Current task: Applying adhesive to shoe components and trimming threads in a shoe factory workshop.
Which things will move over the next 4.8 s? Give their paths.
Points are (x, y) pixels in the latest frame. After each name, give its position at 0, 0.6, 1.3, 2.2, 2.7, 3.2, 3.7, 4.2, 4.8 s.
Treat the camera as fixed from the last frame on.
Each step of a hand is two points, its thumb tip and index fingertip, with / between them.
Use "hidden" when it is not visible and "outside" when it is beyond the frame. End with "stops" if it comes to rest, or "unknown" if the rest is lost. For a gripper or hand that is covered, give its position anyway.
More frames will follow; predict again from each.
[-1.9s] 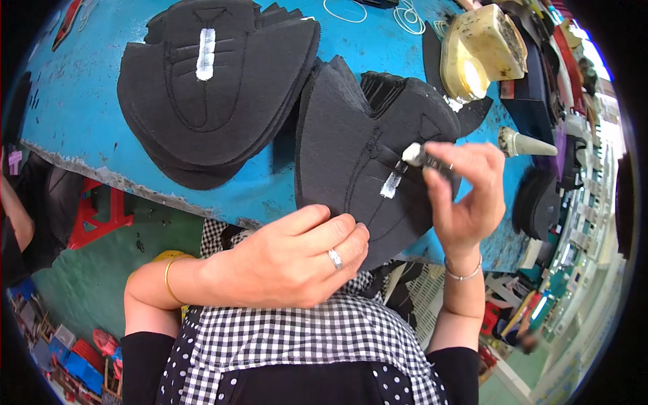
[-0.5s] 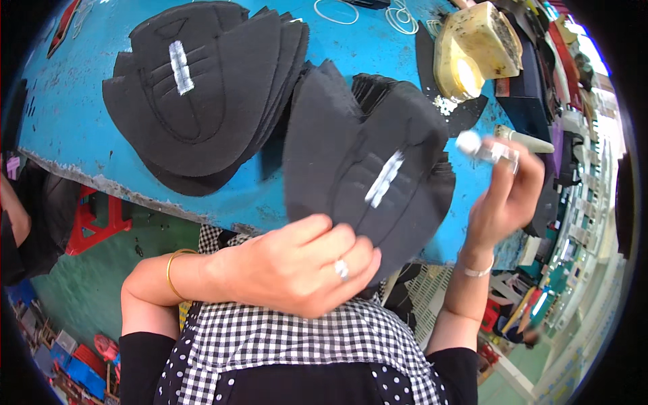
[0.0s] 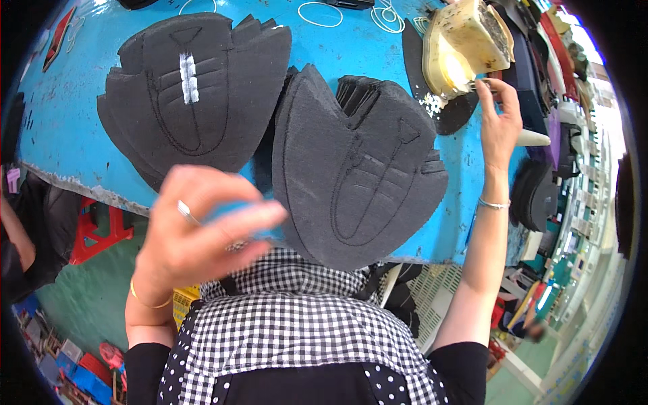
small glue brush: (478, 86) (416, 157) (455, 183) (413, 197) (391, 190) (374, 211) (405, 187) (378, 199) (475, 77)
black fabric shoe upper: (364, 177) (364, 177) (228, 128) (191, 95) hidden hidden hidden hidden hidden
black fabric shoe upper: hidden hidden (358, 176) (355, 172) (191, 100) (191, 100) hidden hidden hidden
black fabric shoe upper: hidden hidden hidden hidden hidden hidden (355, 166) (355, 166) (211, 91)
left hand: (258, 239)/(280, 210) (339, 277)/(349, 248) (218, 214)/(254, 187) (323, 262)/(345, 241) (300, 261)/(321, 233) (322, 257)/(341, 236) (276, 241)/(297, 200) (324, 266)/(338, 240) (252, 210)/(287, 179)
right hand: (479, 83)/(485, 83) (413, 165)/(429, 149) (463, 190)/(476, 178) (403, 214)/(434, 198) (391, 195)/(410, 183) (375, 218)/(396, 203) (404, 193)/(425, 182) (370, 206)/(385, 196) (485, 77)/(485, 75)

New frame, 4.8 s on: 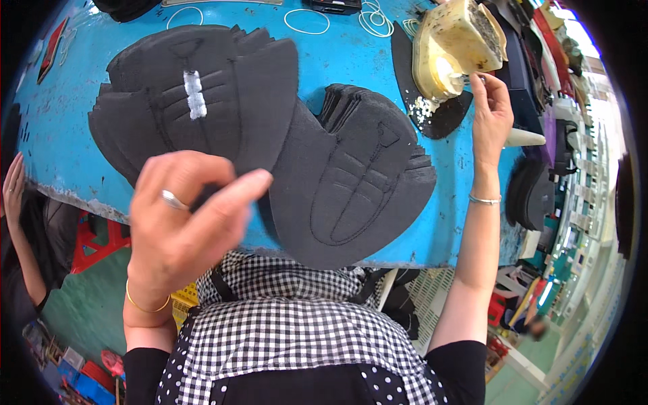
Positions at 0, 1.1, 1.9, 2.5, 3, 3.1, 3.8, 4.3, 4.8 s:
small glue brush: (467, 78) (379, 192) (383, 194) (458, 181) (394, 191) (375, 190) (473, 105) (468, 91) (392, 155)
black fabric shoe upper: hidden hidden (349, 176) (351, 199) (183, 113) (183, 113) (183, 113) hidden hidden
black fabric shoe upper: hidden hidden hidden hidden (348, 176) (348, 176) (354, 196) (203, 105) (203, 105)
left hand: (243, 223)/(273, 193) (327, 272)/(336, 247) (311, 280)/(325, 254) (325, 289)/(345, 279) (292, 268)/(310, 245) (317, 277)/(333, 255) (337, 285)/(360, 277) (256, 245)/(269, 206) (327, 272)/(337, 244)
right hand: (477, 78)/(477, 76) (379, 200)/(392, 186) (385, 195)/(399, 183) (462, 192)/(479, 179) (394, 196)/(411, 185) (378, 193)/(392, 180) (482, 111)/(484, 103) (482, 92)/(482, 88) (387, 165)/(398, 151)

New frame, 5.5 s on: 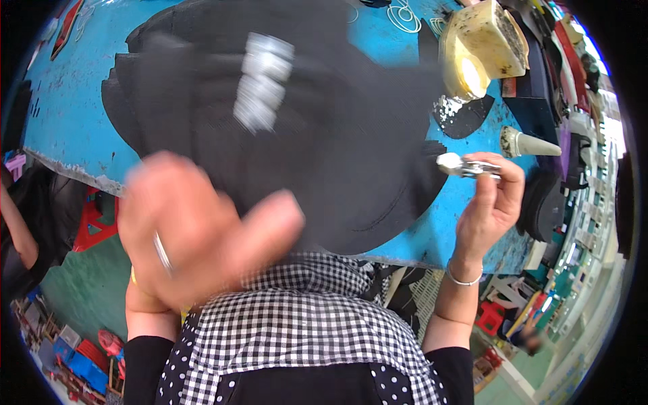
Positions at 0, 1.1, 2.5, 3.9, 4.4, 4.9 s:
small glue brush: (469, 166) (503, 174) (487, 89) (463, 161) (410, 138) (496, 162)
black fabric shoe upper: (273, 116) (199, 48) hidden hidden hidden hidden
black fabric shoe upper: (390, 197) (305, 153) hidden hidden hidden hidden
black fabric shoe upper: hidden hidden (373, 165) (241, 86) (208, 66) (208, 66)
black fabric shoe upper: hidden hidden hidden (365, 168) (365, 168) (370, 227)
left hand: (285, 238)/(299, 213) (287, 261)/(296, 259) (241, 184)/(261, 144) (244, 205)/(258, 177) (328, 253)/(344, 225) (325, 301)/(354, 312)
right hand: (479, 171)/(491, 162) (489, 172)/(494, 161) (492, 91)/(497, 88) (475, 167)/(481, 158) (401, 148)/(416, 137) (508, 170)/(509, 161)

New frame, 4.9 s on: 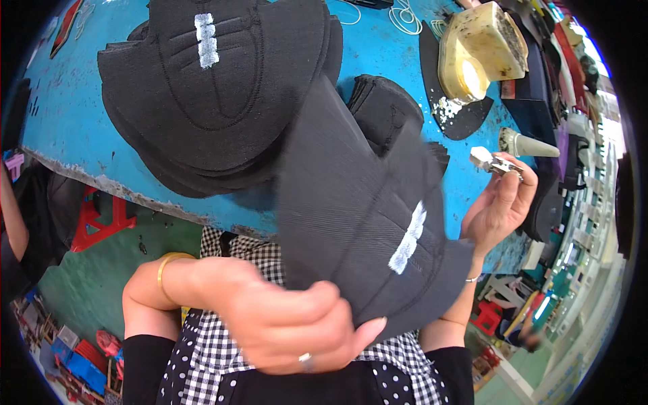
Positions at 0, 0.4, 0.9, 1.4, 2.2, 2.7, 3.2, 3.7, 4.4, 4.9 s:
small glue brush: (495, 163) (402, 180) (380, 185) (482, 80) (389, 155) (452, 162) (414, 172) (393, 163) (423, 166) (393, 155)
black fabric shoe upper: (375, 228) (219, 88) (219, 88) (219, 88) hidden hidden hidden hidden hidden hidden
black fabric shoe upper: (388, 122) (388, 122) (388, 122) (360, 207) (218, 92) (218, 92) hidden hidden hidden hidden
black fabric shoe upper: hidden hidden hidden hidden (363, 160) (364, 176) (223, 86) (223, 86) hidden hidden
left hand: (328, 301)/(358, 311) (318, 267)/(336, 234) (331, 245)/(348, 224) (321, 289)/(365, 301) (333, 250)/(348, 225) (347, 257)/(370, 238) (280, 251)/(304, 227) (333, 248)/(348, 223) (299, 246)/(321, 218) (334, 249)/(348, 223)
right hand: (507, 171)/(509, 162) (400, 183)/(414, 175) (384, 190)/(397, 179) (493, 80)/(496, 80) (391, 159)/(401, 146) (455, 170)/(467, 157) (416, 177)/(428, 164) (390, 172)/(403, 160) (429, 169)/(438, 159) (387, 165)/(400, 155)

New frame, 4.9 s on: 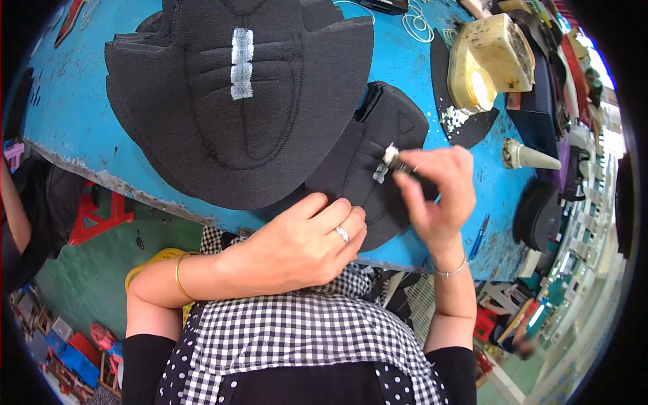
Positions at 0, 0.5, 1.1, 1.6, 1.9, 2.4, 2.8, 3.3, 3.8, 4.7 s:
small glue brush: (401, 163) (501, 97) (422, 164) (389, 181) (497, 156) (403, 175) (396, 157) (481, 161) (395, 151) (428, 165)
black fabric shoe upper: (374, 167) (405, 241) (230, 69) (230, 69) (230, 69) hidden hidden hidden hidden hidden
black fabric shoe upper: hidden (373, 164) (373, 164) (373, 164) (398, 225) (227, 81) (227, 81) (227, 81) hidden hidden
black fabric shoe upper: hidden hidden hidden hidden (371, 164) (371, 164) (371, 164) (368, 217) (222, 82) hidden
left hand: (338, 253)/(353, 228) (358, 309)/(386, 322) (334, 266)/(351, 242) (341, 249)/(358, 223) (373, 296)/(386, 296) (329, 267)/(348, 246) (337, 248)/(353, 224) (340, 300)/(374, 315) (338, 253)/(353, 223) (269, 228)/(285, 199)
right hand: (395, 172)/(408, 163) (509, 100)/(509, 98) (428, 165)/(436, 154) (394, 185)/(407, 174) (505, 163)/(506, 153) (404, 179)/(413, 169) (391, 169)/(405, 158) (490, 166)/(491, 158) (395, 153)/(407, 146) (435, 169)/(443, 159)

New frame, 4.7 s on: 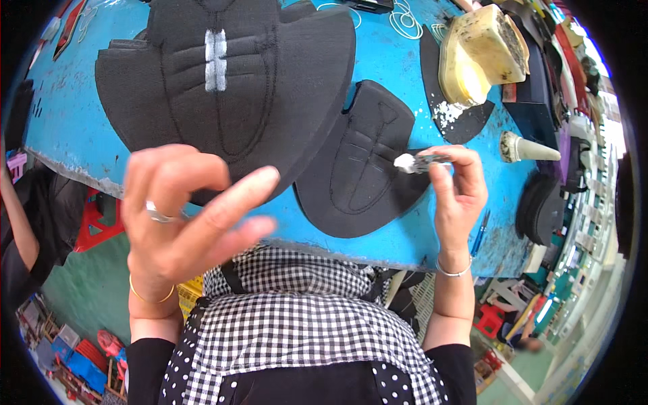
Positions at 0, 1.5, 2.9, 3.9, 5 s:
small glue brush: (421, 162) (493, 103) (472, 155) (456, 159) (373, 174)
black fabric shoe upper: (362, 162) (246, 86) (147, 108) hidden hidden
black fabric shoe upper: hidden (373, 166) (339, 175) (219, 78) hidden
black fabric shoe upper: hidden hidden hidden (360, 170) (227, 78)
left hand: (261, 229)/(273, 200) (282, 230)/(285, 192) (303, 264)/(336, 275) (340, 246)/(361, 231) (318, 237)/(335, 213)
right hand: (428, 165)/(436, 155) (500, 103)/(501, 102) (472, 158)/(475, 148) (458, 163)/(466, 155) (374, 178)/(385, 169)

